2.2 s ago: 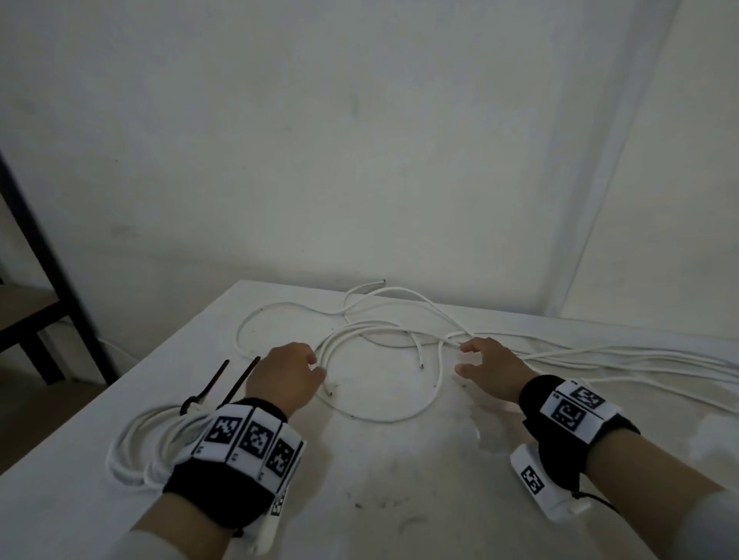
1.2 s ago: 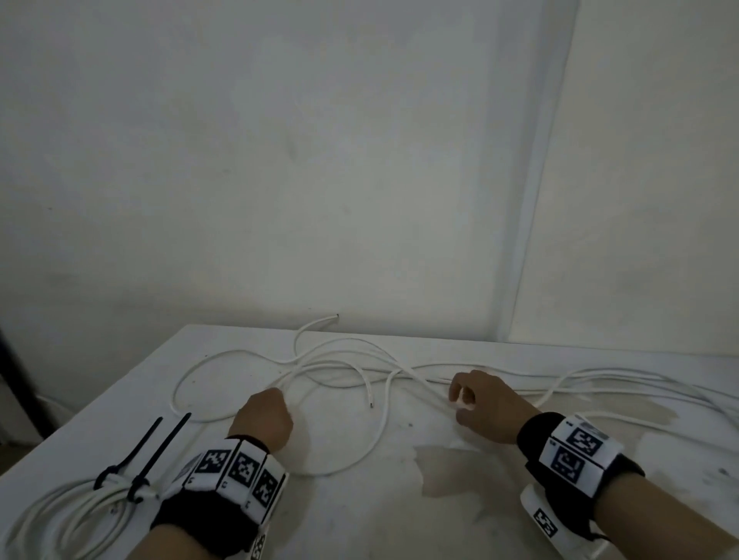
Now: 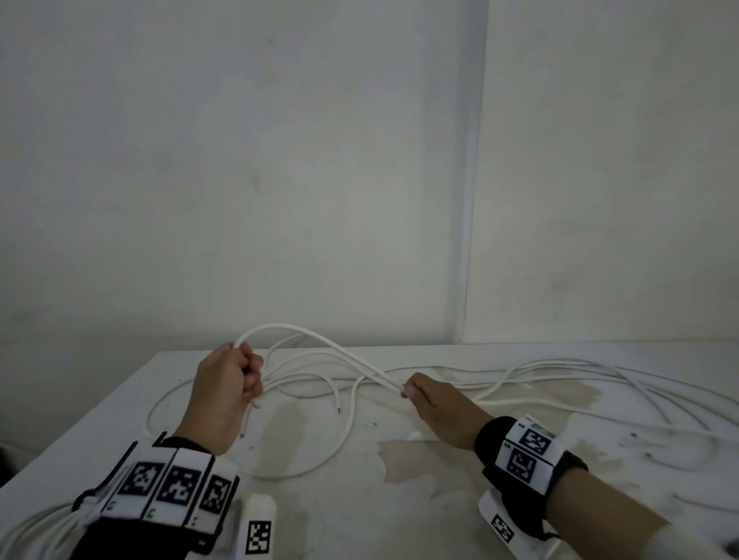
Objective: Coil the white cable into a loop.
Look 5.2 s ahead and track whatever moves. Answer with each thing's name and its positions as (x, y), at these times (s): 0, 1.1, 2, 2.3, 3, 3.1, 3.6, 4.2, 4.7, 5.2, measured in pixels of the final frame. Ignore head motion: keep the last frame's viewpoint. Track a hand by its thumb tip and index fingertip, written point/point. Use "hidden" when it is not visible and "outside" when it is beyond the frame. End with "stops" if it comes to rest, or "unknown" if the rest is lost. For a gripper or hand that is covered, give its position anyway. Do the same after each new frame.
white cable: (387, 379) (426, 366) (399, 421) (406, 425) (401, 408) (400, 408) (422, 421) (429, 422) (432, 425) (437, 428)
left hand: (242, 365)/(249, 353) (302, 338)/(330, 343) (397, 383)/(415, 421) (395, 377)/(419, 415) (377, 372)/(407, 397) (376, 373)/(407, 398) (388, 380)/(405, 402) (407, 382)/(418, 414) (413, 383)/(416, 413) (417, 391)/(421, 409)
right hand: (406, 383)/(404, 399) (464, 394)/(450, 389) (405, 375)/(403, 385) (406, 372)/(408, 392) (432, 358)/(424, 382) (431, 360)/(430, 382) (424, 371)/(431, 394) (450, 367)/(439, 384) (449, 380)/(449, 411) (442, 383)/(453, 414)

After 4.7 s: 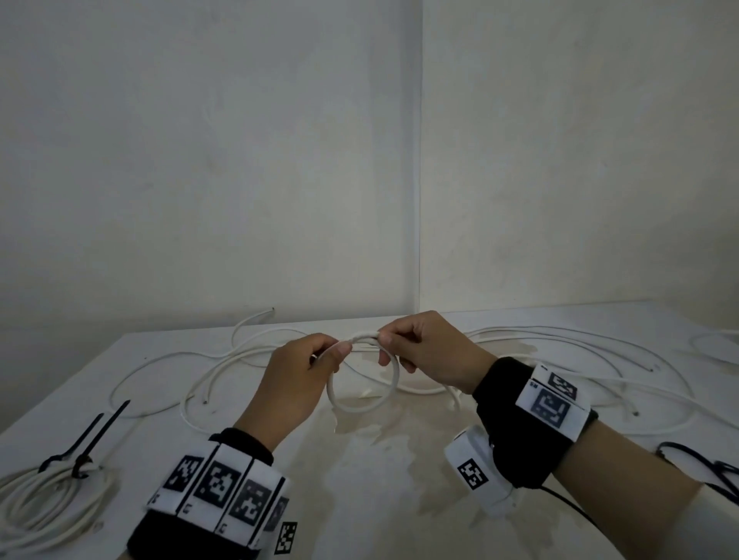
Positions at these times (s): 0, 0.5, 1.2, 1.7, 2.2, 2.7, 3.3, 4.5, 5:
white cable: (364, 373) (369, 376) (375, 377) (375, 377) (372, 367) (383, 374) (384, 360) (330, 338) (353, 386)
left hand: (345, 337)/(346, 361) (349, 344)/(353, 359) (325, 370)/(340, 359) (369, 369)/(354, 372) (340, 345)/(334, 350) (353, 342)/(362, 370) (348, 337)/(366, 364) (304, 320)/(324, 342) (353, 353)/(369, 383)
right hand: (378, 334)/(377, 360) (373, 337)/(380, 361) (378, 335)/(384, 359) (377, 331)/(385, 356) (384, 335)/(387, 352) (394, 340)/(396, 353) (396, 324)/(395, 338) (391, 387)/(379, 392) (353, 368)/(367, 359)

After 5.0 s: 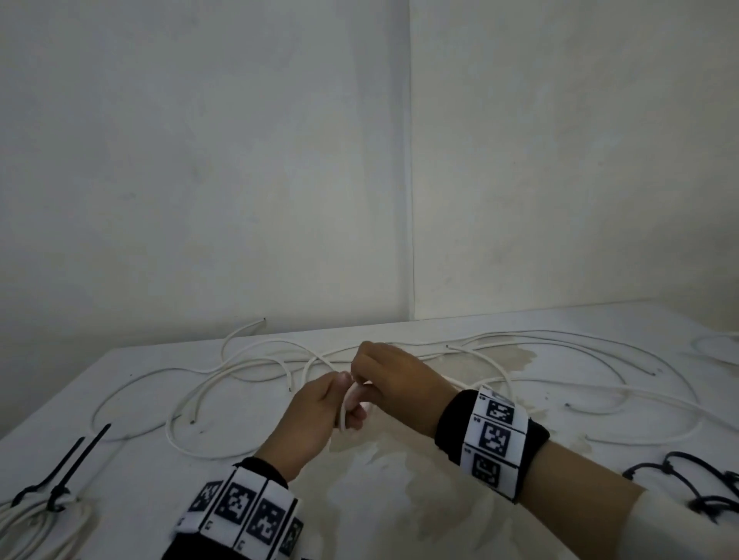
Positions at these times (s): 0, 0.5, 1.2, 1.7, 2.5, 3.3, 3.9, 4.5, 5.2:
white cable: (346, 404) (358, 404) (352, 375) (362, 386) (375, 391) (351, 375) (361, 394) (371, 387) (252, 335)
left hand: (345, 368)/(363, 400) (341, 364)/(361, 395) (316, 343)/(336, 369) (332, 353)/(351, 383) (337, 360)/(370, 390) (314, 348)/(347, 368) (322, 351)/(353, 379) (335, 349)/(350, 379) (201, 317)/(219, 335)
right hand: (346, 385)/(360, 375) (361, 358)/(353, 364) (372, 334)/(383, 366) (385, 317)/(380, 338) (407, 298)/(397, 315) (384, 332)/(365, 345) (373, 341)/(362, 368) (376, 335)/(379, 362) (405, 361)/(410, 375)

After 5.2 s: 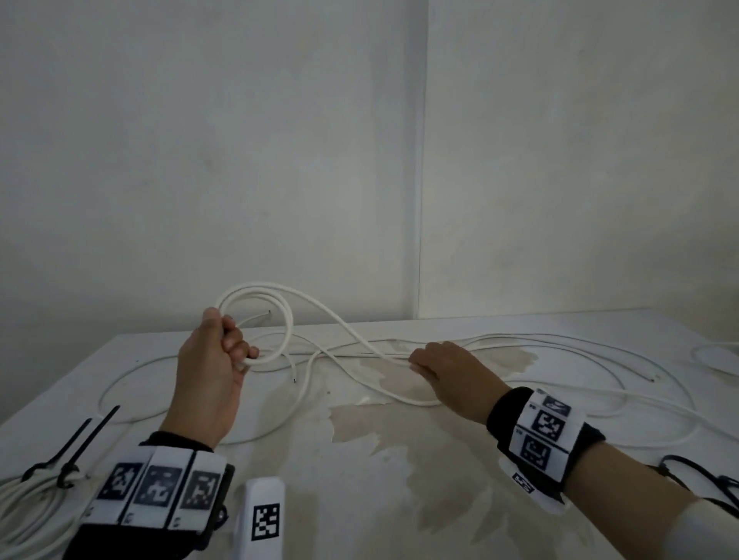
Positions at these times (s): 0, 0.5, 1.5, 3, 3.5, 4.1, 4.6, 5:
white cable: (263, 324) (287, 336) (375, 401) (366, 371) (393, 379) (419, 399) (415, 397) (449, 420)
left hand: (215, 305)/(233, 322) (262, 313)/(282, 335) (354, 360)/(368, 387) (336, 328)/(348, 362) (355, 355)/(369, 394) (378, 347)/(393, 393) (381, 345)/(390, 389) (421, 355)/(428, 402)
right hand: (411, 357)/(415, 371) (340, 406)/(353, 418) (369, 346)/(375, 350) (373, 363)/(380, 379) (401, 357)/(409, 372) (416, 369)/(436, 387) (440, 341)/(447, 376) (468, 317)/(469, 338)

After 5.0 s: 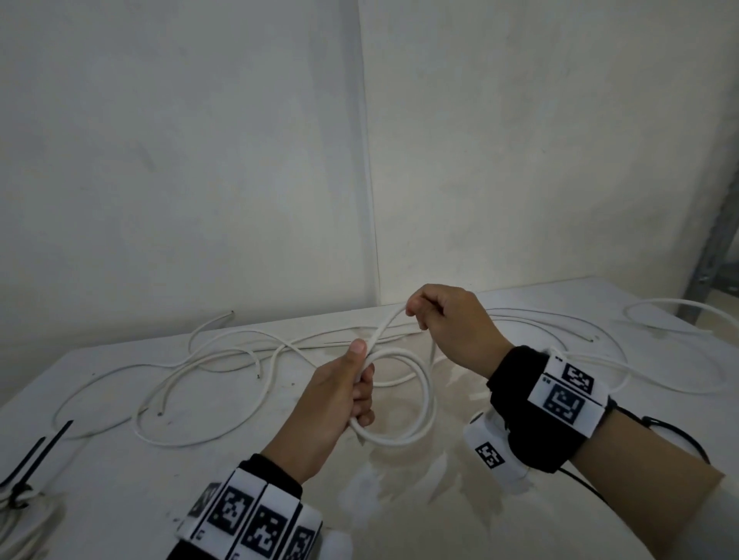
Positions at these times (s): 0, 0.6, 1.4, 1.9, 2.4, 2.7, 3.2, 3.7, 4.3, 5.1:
white cable: (394, 394) (366, 367) (368, 371) (361, 373) (345, 367) (352, 366) (364, 387) (375, 370) (383, 375) (406, 396)
left hand: (363, 335)/(371, 379) (326, 326)/(336, 365) (330, 331)/(341, 368) (326, 332)/(333, 368) (303, 325)/(314, 358) (298, 332)/(323, 367) (330, 328)/(362, 367) (359, 344)/(362, 371) (342, 328)/(358, 372) (374, 336)/(381, 384)
right hand: (410, 296)/(409, 315) (366, 356)/(359, 355) (377, 350)/(364, 352) (373, 401)/(364, 361) (374, 379)/(369, 357) (362, 345)/(358, 336) (368, 352)/(361, 350) (386, 323)/(375, 340) (403, 318)/(389, 355) (407, 330)/(391, 342)

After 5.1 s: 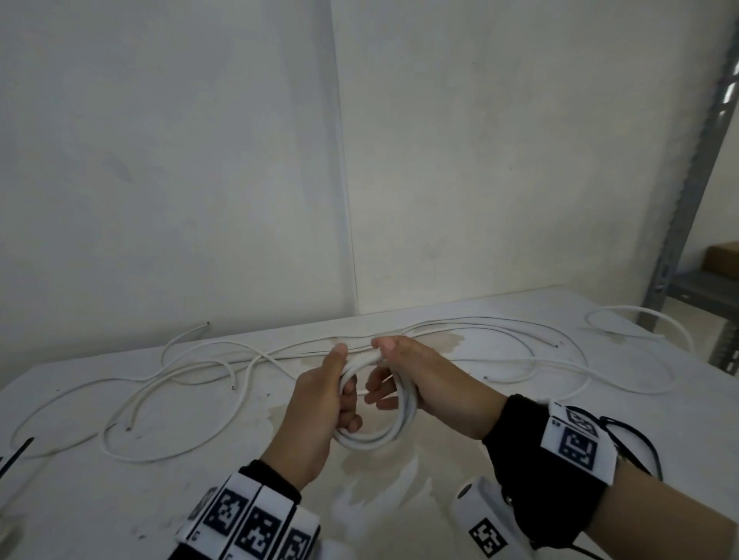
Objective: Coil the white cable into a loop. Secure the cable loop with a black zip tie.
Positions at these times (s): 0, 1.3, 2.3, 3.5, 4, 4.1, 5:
white cable: (375, 401) (516, 431) (485, 397) (408, 398) (420, 416) stops
black zip tie: hidden hidden (613, 395) (406, 389) (407, 366) (407, 368) (412, 378)
left hand: (345, 343)/(351, 389) (495, 385)/(506, 405) (461, 361)/(474, 375) (386, 362)/(399, 344) (400, 370)/(411, 357) (400, 371)/(411, 357) (383, 361)/(408, 357)
right hand: (375, 337)/(361, 348) (562, 362)/(533, 379) (589, 357)/(583, 355) (411, 408)/(386, 402) (411, 376)/(416, 393) (413, 377)/(423, 401) (420, 386)/(427, 407)

